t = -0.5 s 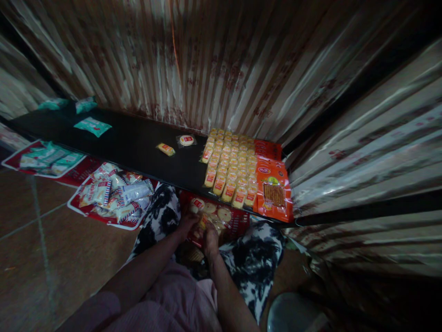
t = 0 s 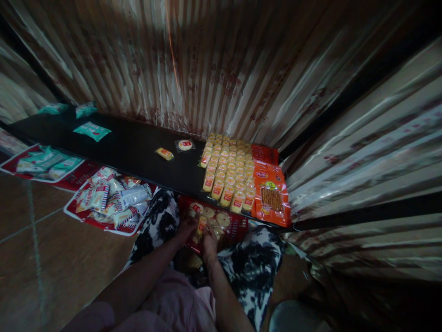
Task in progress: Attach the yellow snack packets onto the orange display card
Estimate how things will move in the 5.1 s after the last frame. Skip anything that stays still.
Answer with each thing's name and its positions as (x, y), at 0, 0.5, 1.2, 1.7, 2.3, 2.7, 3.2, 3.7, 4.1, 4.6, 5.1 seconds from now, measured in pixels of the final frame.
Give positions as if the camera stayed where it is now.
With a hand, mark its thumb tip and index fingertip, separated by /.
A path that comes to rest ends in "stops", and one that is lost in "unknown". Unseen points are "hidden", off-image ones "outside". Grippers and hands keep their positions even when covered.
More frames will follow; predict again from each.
yellow snack packet with red label: (201, 226) (199, 221) (197, 213) (193, 202) (194, 187) (194, 180) (195, 176) (198, 170) (201, 166) (203, 164) (205, 163)
left hand: (200, 224)/(198, 223) (196, 223)/(197, 219) (191, 217)/(192, 212) (186, 208)/(188, 203) (187, 193)/(189, 190) (189, 186)/(191, 182) (190, 182)/(192, 178) (193, 176)/(196, 173) (197, 173)/(199, 169) (199, 171)/(201, 167) (200, 170)/(203, 166)
right hand: (204, 227)/(204, 221) (202, 226)/(204, 218) (199, 221)/(202, 212) (197, 212)/(198, 203) (197, 200)/(198, 191) (197, 197)/(196, 188) (195, 192)/(194, 182) (195, 181)/(193, 176) (195, 177)/(195, 171) (196, 176)/(197, 169) (196, 175)/(198, 168)

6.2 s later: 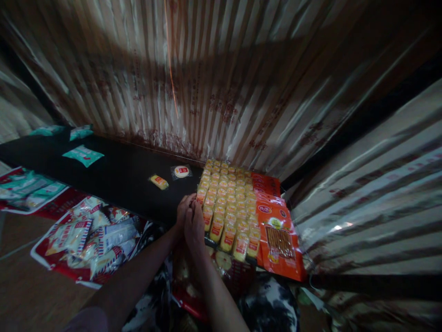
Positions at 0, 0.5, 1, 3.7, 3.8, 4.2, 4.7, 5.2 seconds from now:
right hand: (191, 210)/(194, 201) (191, 211)/(193, 201) (179, 232)/(180, 220) unknown

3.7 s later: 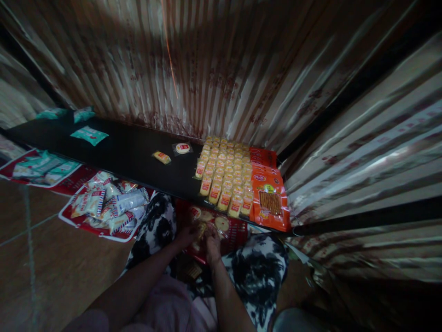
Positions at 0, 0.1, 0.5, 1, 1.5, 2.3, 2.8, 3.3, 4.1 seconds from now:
left hand: (201, 233)/(202, 229) (201, 236)/(203, 228) (201, 235)/(203, 228) (200, 232)/(202, 230) (195, 233)/(200, 233) (193, 226)/(197, 227) (188, 216)/(195, 222) (192, 221)/(197, 225) (195, 224)/(197, 225)

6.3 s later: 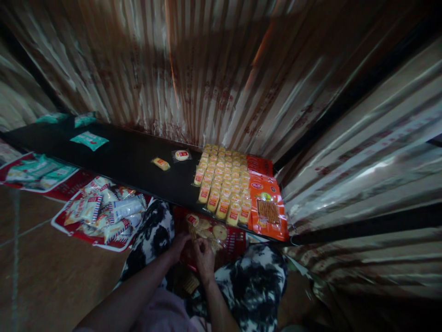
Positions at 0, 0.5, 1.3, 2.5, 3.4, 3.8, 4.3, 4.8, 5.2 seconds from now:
yellow snack packet with red label: (193, 235) (195, 233) (193, 234) (187, 214) (187, 192) (189, 190) (192, 186) (194, 183) (196, 182)
left hand: (193, 236)/(194, 238) (192, 237)/(194, 234) (184, 238)/(189, 233) (180, 220)/(181, 215) (182, 196)/(184, 193) (183, 193)/(185, 190) (186, 189)/(188, 187) (188, 187)/(190, 185) (190, 186)/(192, 184)
right hand: (196, 241)/(195, 244) (198, 239)/(199, 243) (196, 239)/(196, 240) (191, 224)/(190, 223) (193, 209)/(190, 201) (191, 206)/(191, 196) (192, 201)/(191, 193) (190, 196)/(190, 190) (192, 196)/(192, 187)

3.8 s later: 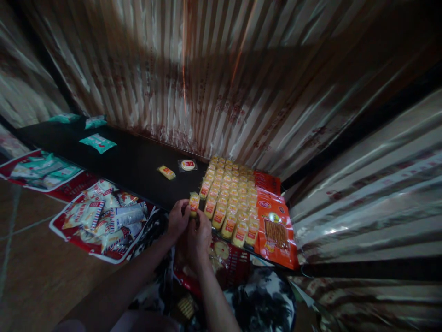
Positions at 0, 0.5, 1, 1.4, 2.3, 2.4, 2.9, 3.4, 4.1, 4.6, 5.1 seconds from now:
yellow snack packet with red label: (194, 204) (196, 199) (199, 196) (201, 195) (202, 197) (202, 197) (203, 197) stops
left hand: (188, 206)/(189, 203) (191, 202)/(192, 199) (193, 199)/(195, 197) (195, 198)/(197, 197) (198, 198)/(201, 196) (198, 198)/(201, 196) (198, 197)/(201, 194) (199, 195)/(198, 186) (204, 198)/(204, 190) stops
right hand: (195, 221)/(195, 210) (196, 216)/(195, 206) (195, 211)/(194, 203) (196, 210)/(196, 200) (201, 215)/(199, 206) (202, 216)/(200, 206) (206, 218)/(203, 207) (216, 223)/(213, 211) (212, 221)/(215, 206) (212, 217)/(213, 204) (211, 216)/(215, 205)

